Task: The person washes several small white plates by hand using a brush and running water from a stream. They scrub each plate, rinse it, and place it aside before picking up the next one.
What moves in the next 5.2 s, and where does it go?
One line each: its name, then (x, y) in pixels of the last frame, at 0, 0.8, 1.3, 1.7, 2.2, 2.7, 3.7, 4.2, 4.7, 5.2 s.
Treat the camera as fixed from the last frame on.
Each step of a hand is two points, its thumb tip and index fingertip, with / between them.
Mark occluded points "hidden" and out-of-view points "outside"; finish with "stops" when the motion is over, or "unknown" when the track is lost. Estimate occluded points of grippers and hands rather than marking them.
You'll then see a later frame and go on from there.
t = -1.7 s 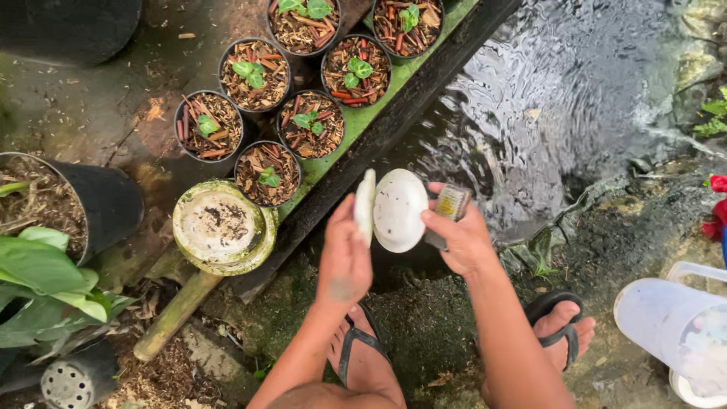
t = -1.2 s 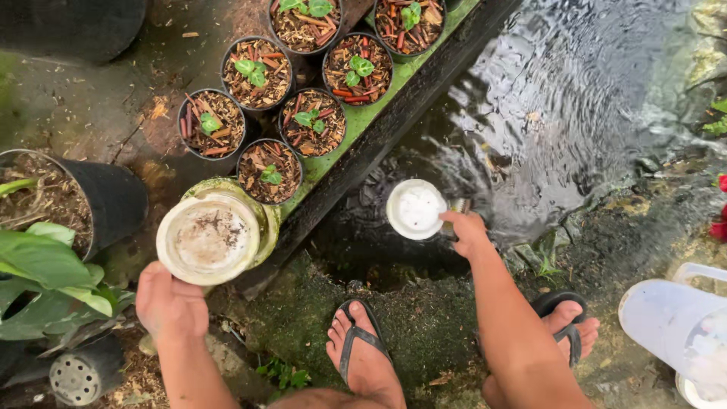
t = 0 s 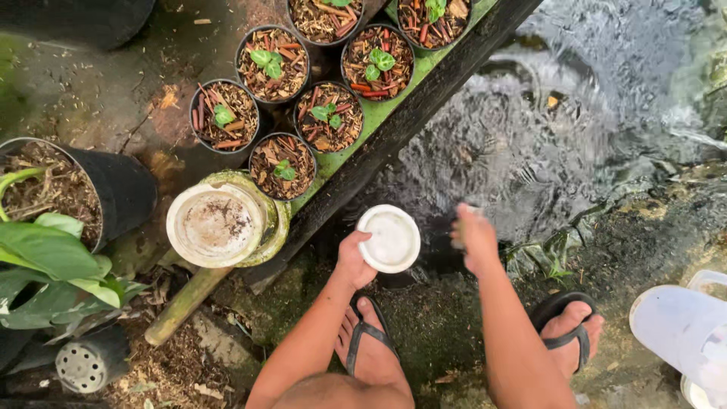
small scrub brush: (463, 225) (383, 218) (439, 215) (469, 214) (461, 219) (499, 243) outside outside (679, 355) (648, 252)
small white plate: (387, 239) (390, 250) (378, 235) (379, 239) (367, 231) (465, 245) outside (708, 393) hidden hidden
small white plate with dirt specks: (215, 225) (215, 225) (215, 225) (215, 225) (215, 225) (215, 225) (215, 225) (215, 225) (215, 225) (236, 212)
left hand: (366, 232)/(386, 221) (364, 224)/(391, 220) (365, 223)/(384, 215) (379, 227)/(381, 218) (356, 232)/(357, 219) (426, 237)/(431, 237) (500, 264)/(497, 243) (479, 259)/(464, 253) (550, 250)/(535, 243) (213, 214)/(172, 185)
right hand: (457, 214)/(455, 216) (404, 237)/(385, 229) (425, 261)/(403, 252) (457, 212)/(458, 203) (450, 215)/(450, 215) (497, 258)/(494, 223) outside outside (706, 264)/outside (664, 244)/(688, 222)

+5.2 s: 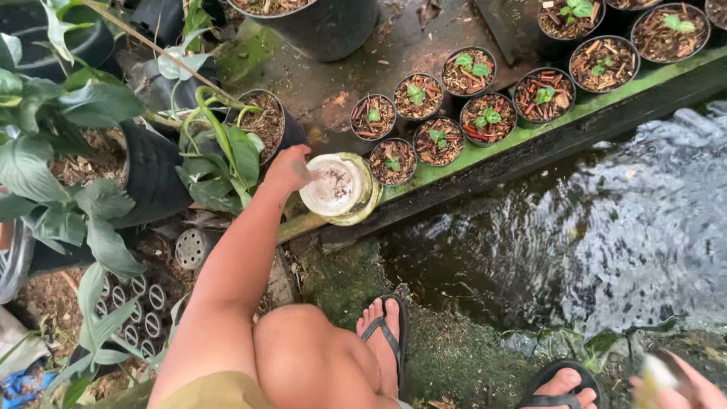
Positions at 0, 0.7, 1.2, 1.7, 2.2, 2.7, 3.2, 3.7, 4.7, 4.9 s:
small scrub brush: (661, 377) outside hidden hidden hidden outside outside outside outside outside
small white plate with dirt specks: (331, 185) (411, 234) (563, 273) (470, 265) (493, 260) (473, 267) (492, 260) (499, 267) (533, 267) (533, 267)
left hand: (319, 176)/(308, 151) (407, 227)/(424, 218) (553, 257)/(557, 241) (463, 265)/(459, 262) (490, 255)/(490, 248) (477, 253)/(477, 243) (496, 248)/(496, 240) (497, 251)/(496, 244) (530, 254)/(529, 245) (531, 254)/(529, 245)
right hand: (676, 369)/(708, 360) outside outside outside outside outside outside outside outside outside

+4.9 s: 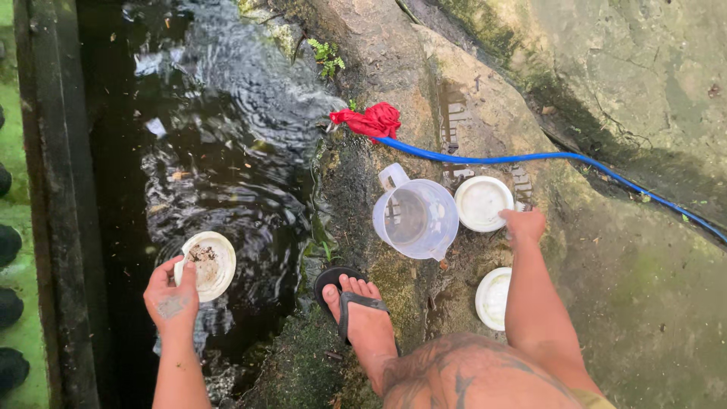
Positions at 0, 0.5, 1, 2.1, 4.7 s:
small scrub brush: (521, 208) (550, 191) (307, 216) (316, 210) hidden
small white plate: (484, 203) (508, 161) (260, 250) (268, 250) hidden
left hand: (190, 264)/(180, 259) (188, 255)/(172, 244) (191, 248)/(236, 221) (228, 236)/(241, 226) outside
right hand: (499, 210)/(524, 207) (531, 181)/(542, 169) (286, 239)/(286, 206) (292, 235)/(297, 214) unknown

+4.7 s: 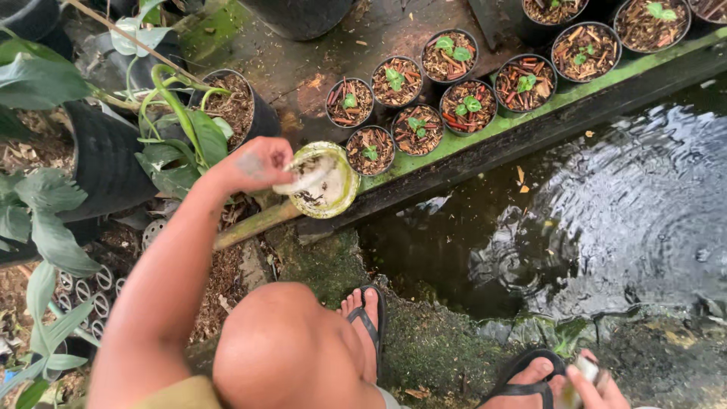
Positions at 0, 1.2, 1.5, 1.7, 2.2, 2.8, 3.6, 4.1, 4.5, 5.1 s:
small scrub brush: hidden (571, 269) (464, 243) (479, 221) (485, 221) (480, 237) (504, 243) (514, 266) (514, 265) (520, 260)
small white plate with brown stains: (307, 175) (433, 244) (450, 242) (456, 245) (468, 250) (474, 251) (504, 234) (493, 228) (493, 228) (503, 212)
left hand: (293, 178)/(283, 168) (434, 246)/(434, 227) (442, 258)/(448, 229) (444, 260)/(457, 233) (453, 263)/(472, 242) (461, 259)/(477, 241) (492, 274)/(500, 242) (487, 258)/(486, 225) (487, 254)/(486, 223) (495, 252)/(494, 249)

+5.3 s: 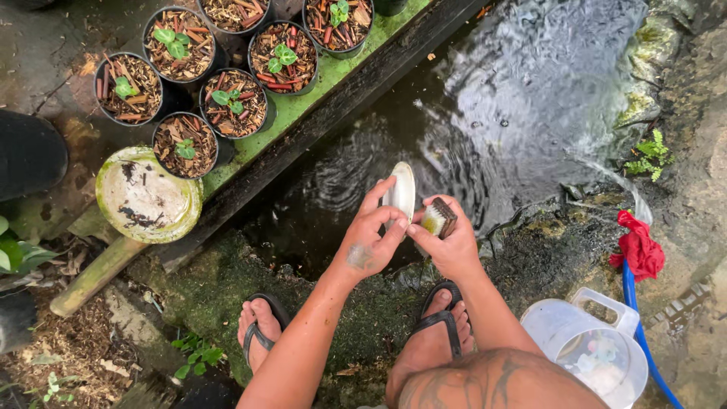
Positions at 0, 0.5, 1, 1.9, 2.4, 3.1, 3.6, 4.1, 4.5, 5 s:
small scrub brush: (435, 222) (429, 219) (432, 217) (452, 196) (370, 226) (402, 186) (456, 175) (375, 204) (383, 202) (395, 209)
small white plate with brown stains: (399, 197) (404, 196) (404, 201) (130, 198) stops
small white plate with greenish rim: hidden hidden hidden (416, 179) (368, 194) (373, 203) (358, 205) (384, 221) (385, 224) (393, 219)
left hand: (405, 222)/(403, 221) (403, 218)/(400, 218) (402, 222)/(399, 220) (106, 240)/(107, 238) (365, 196)/(365, 180) (359, 198)/(354, 190) (354, 216)/(355, 183) (382, 219)/(389, 190) (378, 224)/(393, 195) (384, 224)/(398, 196)
right hand: (412, 227)/(426, 203) (410, 225)/(423, 202) (412, 221)/(421, 202) (433, 189)/(445, 169) (367, 238)/(370, 210) (405, 179)/(406, 170) (440, 174)/(437, 172) (397, 209)/(384, 200) (399, 207)/(387, 192) (403, 212)/(393, 197)

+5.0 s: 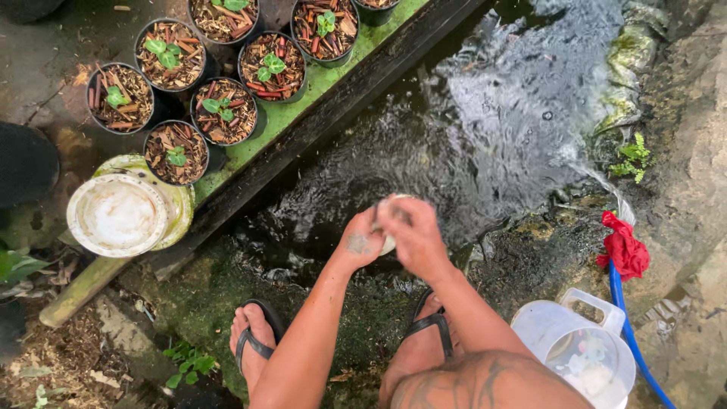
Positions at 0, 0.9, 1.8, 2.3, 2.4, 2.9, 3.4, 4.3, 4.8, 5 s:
small scrub brush: (392, 214) (429, 205) (392, 196) (380, 215) (407, 186) (412, 198) (414, 210) (401, 204) (407, 190) (399, 198)
left hand: (380, 229)/(395, 200) (364, 226)/(358, 202) (384, 235)/(379, 189) (382, 233)/(387, 201) (377, 235)/(388, 200) (382, 236)/(399, 202) (364, 213)/(363, 196) (369, 231)/(376, 206) (380, 227)/(390, 202) (379, 225)/(393, 201)
right hand: (400, 217)/(390, 202) (441, 199)/(439, 188) (393, 211)/(397, 186) (401, 221)/(386, 204) (408, 217)/(392, 203) (414, 221)/(397, 212) (428, 201)/(424, 190) (414, 212)/(410, 197) (409, 218)/(394, 210) (410, 218)/(393, 209)

